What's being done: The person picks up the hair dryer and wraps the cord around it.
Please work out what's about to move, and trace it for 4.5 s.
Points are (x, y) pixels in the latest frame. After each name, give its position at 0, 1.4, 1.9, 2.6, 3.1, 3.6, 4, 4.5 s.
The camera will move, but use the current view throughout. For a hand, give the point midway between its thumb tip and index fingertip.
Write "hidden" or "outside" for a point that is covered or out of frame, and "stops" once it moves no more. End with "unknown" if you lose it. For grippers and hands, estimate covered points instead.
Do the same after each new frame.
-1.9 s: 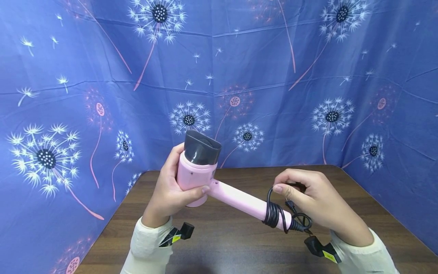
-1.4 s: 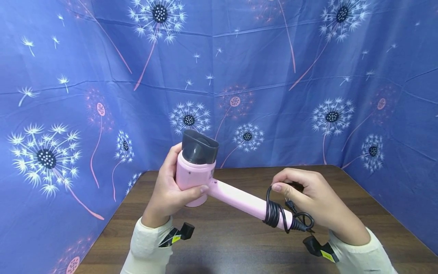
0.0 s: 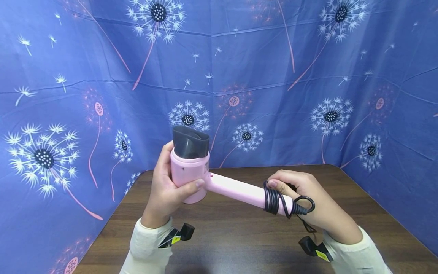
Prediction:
pink hair dryer with black cord: (211, 180) (208, 174) (208, 173) (207, 170) (206, 168) (202, 164) stops
left hand: (198, 162) (193, 156) (193, 155) (192, 153) (191, 152) (186, 150) stops
right hand: (274, 188) (276, 196) (279, 199) (269, 192) (266, 194) (267, 199) stops

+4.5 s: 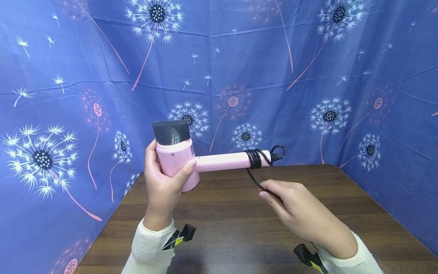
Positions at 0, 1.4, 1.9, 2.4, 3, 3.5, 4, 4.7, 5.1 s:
pink hair dryer with black cord: (198, 163) (195, 160) (194, 159) (194, 159) (194, 159) (195, 160) (201, 164) (208, 170) (211, 173)
right hand: (265, 198) (265, 195) (265, 196) (265, 197) (269, 204) (274, 203) (286, 191) (292, 183) (295, 176)

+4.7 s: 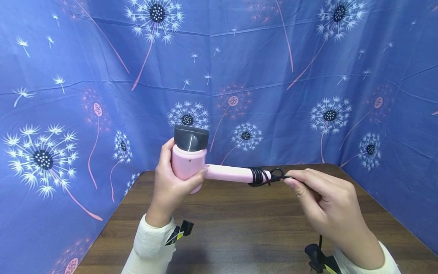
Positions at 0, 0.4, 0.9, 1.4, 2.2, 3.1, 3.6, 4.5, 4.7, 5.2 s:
pink hair dryer with black cord: (208, 170) (211, 173) (214, 177) (218, 183) (218, 186) (216, 186) (213, 185) (207, 172) (205, 168) (202, 164)
left hand: (197, 156) (200, 158) (206, 162) (210, 166) (210, 168) (205, 168) (201, 166) (191, 154) (189, 153) (185, 151)
right hand: (292, 182) (295, 175) (294, 173) (293, 171) (291, 168) (287, 171) (276, 176) (279, 188) (267, 186) (261, 185)

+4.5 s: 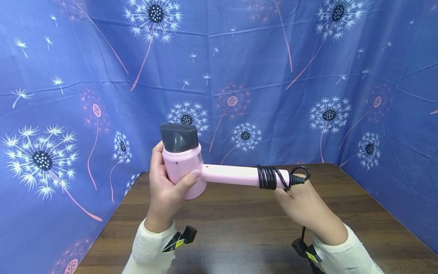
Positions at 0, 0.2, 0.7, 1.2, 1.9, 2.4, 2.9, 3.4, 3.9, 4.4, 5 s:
pink hair dryer with black cord: (206, 172) (204, 168) (201, 165) (196, 162) (196, 162) (200, 163) (207, 168) (207, 168) (210, 173) (216, 180) (212, 180)
left hand: (190, 155) (187, 153) (184, 151) (179, 149) (179, 149) (184, 151) (196, 156) (196, 155) (199, 157) (207, 163) (202, 161)
right hand: (278, 188) (266, 186) (259, 185) (265, 198) (265, 200) (267, 203) (267, 201) (267, 199) (267, 196) (273, 196) (279, 193)

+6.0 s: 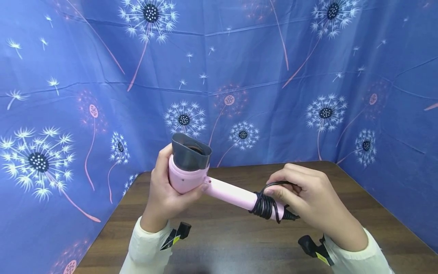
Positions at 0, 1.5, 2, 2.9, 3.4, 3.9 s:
pink hair dryer with black cord: (209, 184) (205, 186) (205, 184) (202, 175) (200, 170) (195, 165)
left hand: (199, 165) (192, 167) (192, 165) (186, 158) (183, 154) (179, 151)
right hand: (272, 192) (271, 183) (269, 184) (266, 190) (257, 191) (251, 191)

